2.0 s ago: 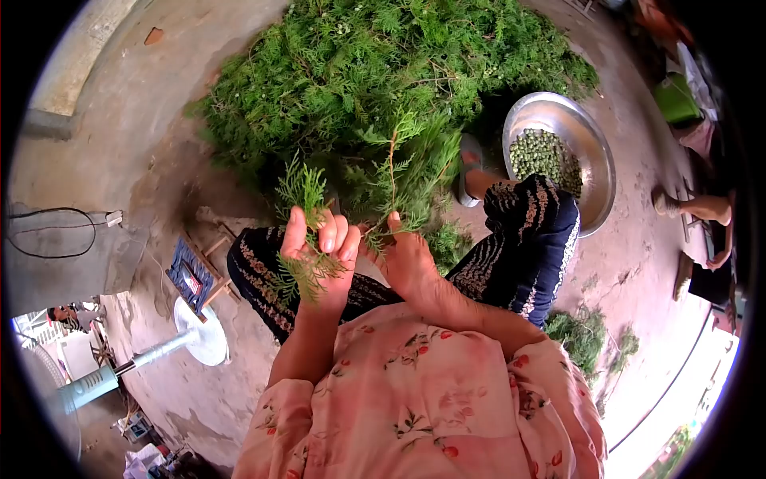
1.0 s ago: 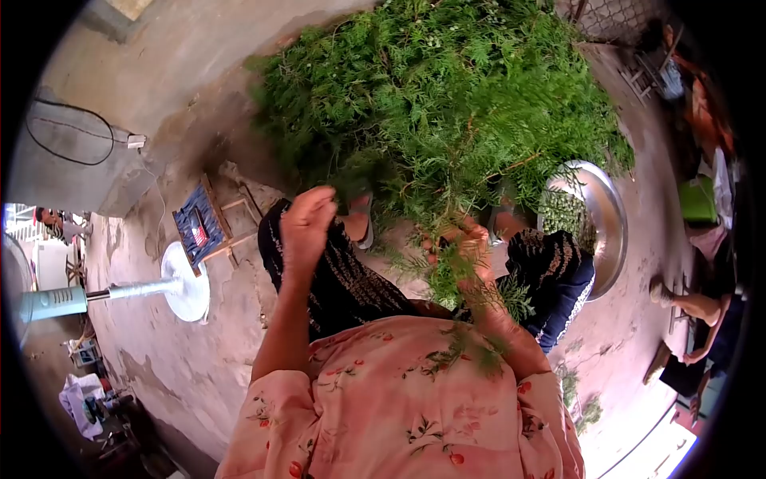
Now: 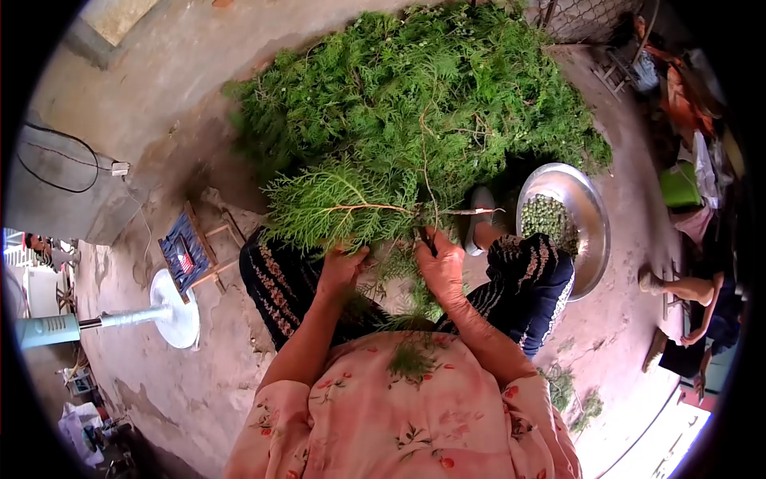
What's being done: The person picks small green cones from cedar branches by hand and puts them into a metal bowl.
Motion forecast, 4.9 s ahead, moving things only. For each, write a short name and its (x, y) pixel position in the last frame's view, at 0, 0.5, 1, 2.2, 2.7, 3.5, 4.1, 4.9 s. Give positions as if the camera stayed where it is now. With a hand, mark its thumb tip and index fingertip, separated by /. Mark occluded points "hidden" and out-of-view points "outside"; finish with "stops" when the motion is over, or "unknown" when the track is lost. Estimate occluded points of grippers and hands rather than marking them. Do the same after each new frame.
large cedar branch: (395, 206) (386, 210) (420, 178) (517, 381) hidden hidden hidden hidden
left hand: (364, 245)/(360, 241) (367, 253)/(368, 245) outside outside outside/(259, 477) (259, 228)/(260, 222) (265, 236)/(268, 236) (243, 254)/(234, 251)
right hand: (422, 244)/(427, 229) (437, 234)/(445, 215) (480, 225)/(479, 211) (601, 367)/(599, 363) (474, 195)/(471, 189) (404, 215)/(401, 213) (398, 227)/(397, 226) (414, 229)/(413, 230)

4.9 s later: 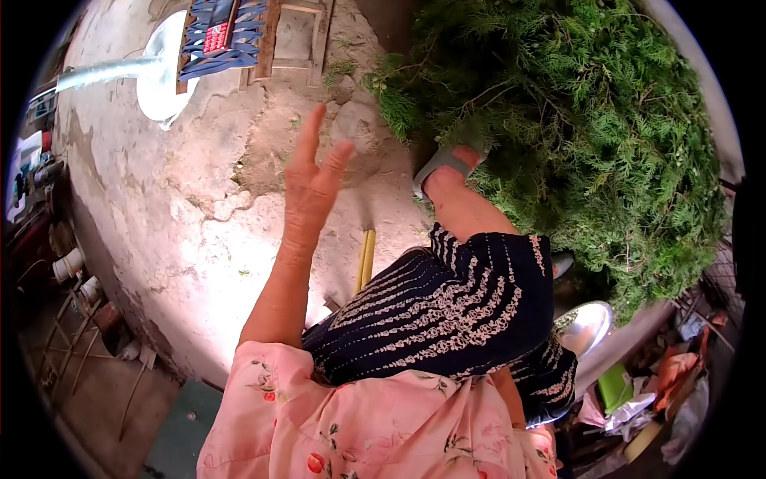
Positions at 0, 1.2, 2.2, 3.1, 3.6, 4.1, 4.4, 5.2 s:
small cedar sprig: (401, 105) (401, 105) (401, 105) (401, 105) (401, 105) (401, 105) (400, 87) hidden
left hand: (344, 141)/(325, 106) (451, 210)/(456, 195) (322, 340)/(330, 326) (572, 308)/(566, 301) (585, 284)/(586, 280) (636, 259)/(637, 245) (635, 262)/(636, 249) (647, 268)/(654, 252)
right hand: (525, 273)/(521, 268) (520, 281)/(515, 274) (534, 319)/(532, 309) (517, 269)/(521, 265) (557, 126)/(566, 115) (443, 77)/(452, 62) (424, 88)/(434, 74) (653, 200)/(661, 194)

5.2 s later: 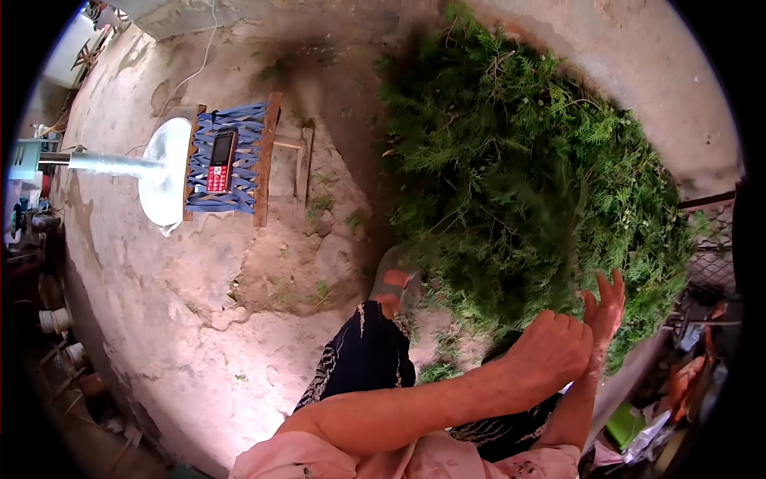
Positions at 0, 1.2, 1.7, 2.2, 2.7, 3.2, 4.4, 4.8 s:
cedar branch with green cones: hidden (518, 200) (619, 316) (630, 351) (622, 343) (623, 347) (623, 365) (622, 359)
left hand: (565, 356)/(570, 343) (592, 320)/(593, 310) (613, 342)/(617, 332) (628, 367)/(645, 332) (628, 354)/(633, 335) (633, 340)/(638, 329) (629, 362)/(632, 356) (627, 357)/(637, 340)
right hand: (591, 283)/(597, 276) (572, 246)/(575, 235) (610, 373)/(616, 364) (597, 375)/(606, 357) (610, 354)/(605, 362) (618, 359)/(614, 356) (636, 357)/(630, 356) (636, 358)/(633, 352)

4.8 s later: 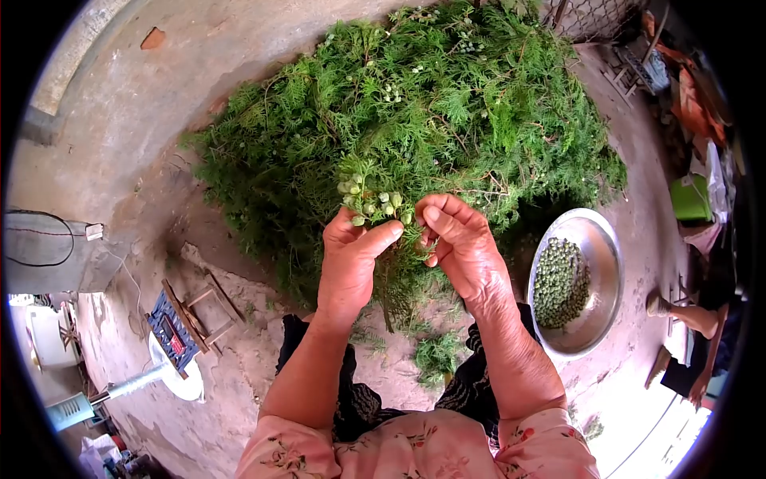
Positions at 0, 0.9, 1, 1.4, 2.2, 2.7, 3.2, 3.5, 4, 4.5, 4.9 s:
cedar branch with green cones: (389, 237) (393, 242) (396, 242) (394, 246) (388, 251) (384, 251) (386, 257) (384, 253) (388, 256) (388, 258) (384, 253)
left hand: (398, 226)/(389, 199) (399, 224)/(400, 211) (403, 227)/(404, 217) (408, 229)/(407, 224) (410, 231)/(410, 233) (406, 235)/(406, 230) (410, 244)/(411, 238) (412, 238)/(410, 231) (414, 242)/(411, 234) (396, 245)/(395, 231) (408, 229)/(402, 221)
right hand: (434, 205)/(425, 205) (444, 204)/(435, 198) (432, 210)/(427, 206) (428, 217)/(421, 216) (419, 219)/(413, 218) (433, 208)/(426, 206) (408, 227)/(406, 228) (434, 206)/(424, 206) (438, 204)/(424, 206) (398, 235)/(395, 233) (412, 223)/(409, 218)

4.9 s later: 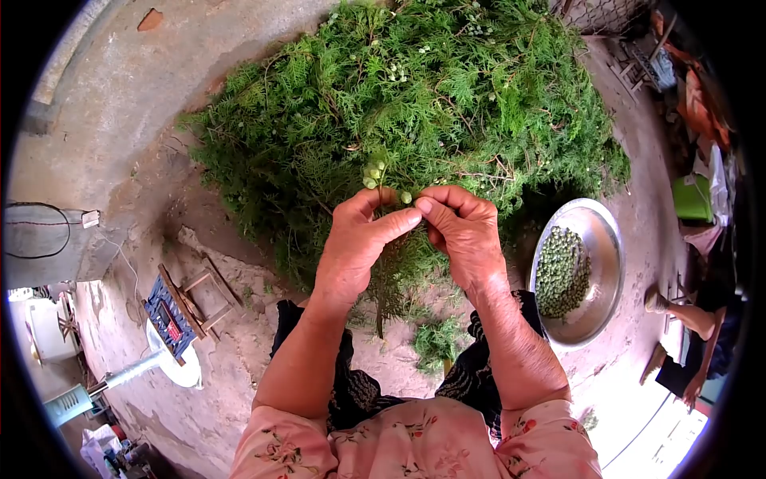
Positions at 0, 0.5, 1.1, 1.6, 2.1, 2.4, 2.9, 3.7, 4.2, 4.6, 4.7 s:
cedar branch with green cones: (390, 235) (393, 235) (394, 233) (401, 230) (405, 228) (413, 233) (403, 236) stops
left hand: (416, 209)/(410, 202) (409, 216)/(406, 210) (410, 219)/(408, 210) (399, 199)/(408, 193) (407, 210)/(409, 209) (417, 215)/(411, 217) (405, 215)/(396, 224) (409, 214)/(400, 226) (409, 218)/(402, 227) (408, 216)/(398, 222) (409, 213)/(399, 220)
right hand: (420, 203)/(417, 199) (443, 189)/(434, 189) (445, 185)/(435, 190) (534, 188)/(528, 186) (589, 225)/(590, 218) (449, 217)/(458, 192) (422, 216)/(427, 197) (440, 197)/(431, 192) (426, 206)/(423, 205) (428, 210)/(423, 198) (433, 203)/(427, 194)

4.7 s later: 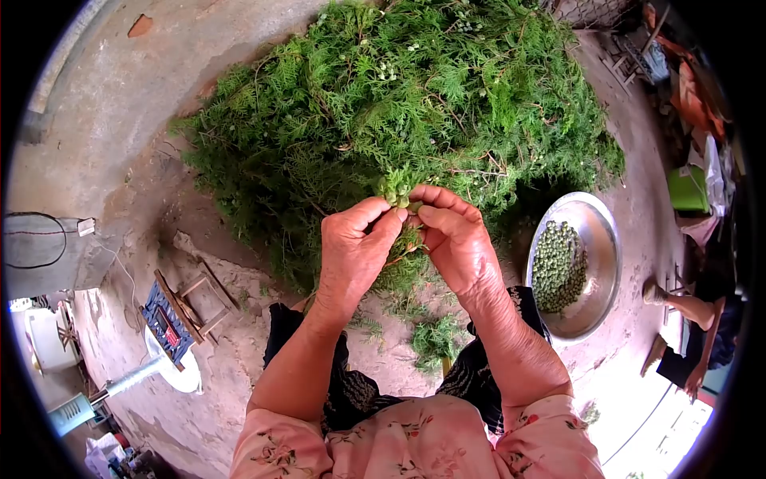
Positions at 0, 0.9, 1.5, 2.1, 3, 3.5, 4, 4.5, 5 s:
cedar branch with green cones: (397, 236) (394, 243) (395, 246) (393, 249) (352, 250) (376, 247) (382, 245) (395, 256) (321, 253)
left hand: (399, 212)/(390, 219) (397, 212)/(393, 216) (402, 217)/(400, 220) (403, 219)/(402, 222) (327, 204)/(329, 207) (364, 196)/(368, 198) (382, 196)/(383, 197) (410, 232)/(411, 230) (301, 177)/(310, 211)
right hand: (424, 201)/(417, 192) (417, 202)/(411, 202) (416, 205)/(410, 199) (422, 197)/(414, 199) (561, 201)/(557, 192) (381, 256)/(382, 244) (402, 235)/(402, 226) (432, 215)/(434, 211) (577, 205)/(570, 204)

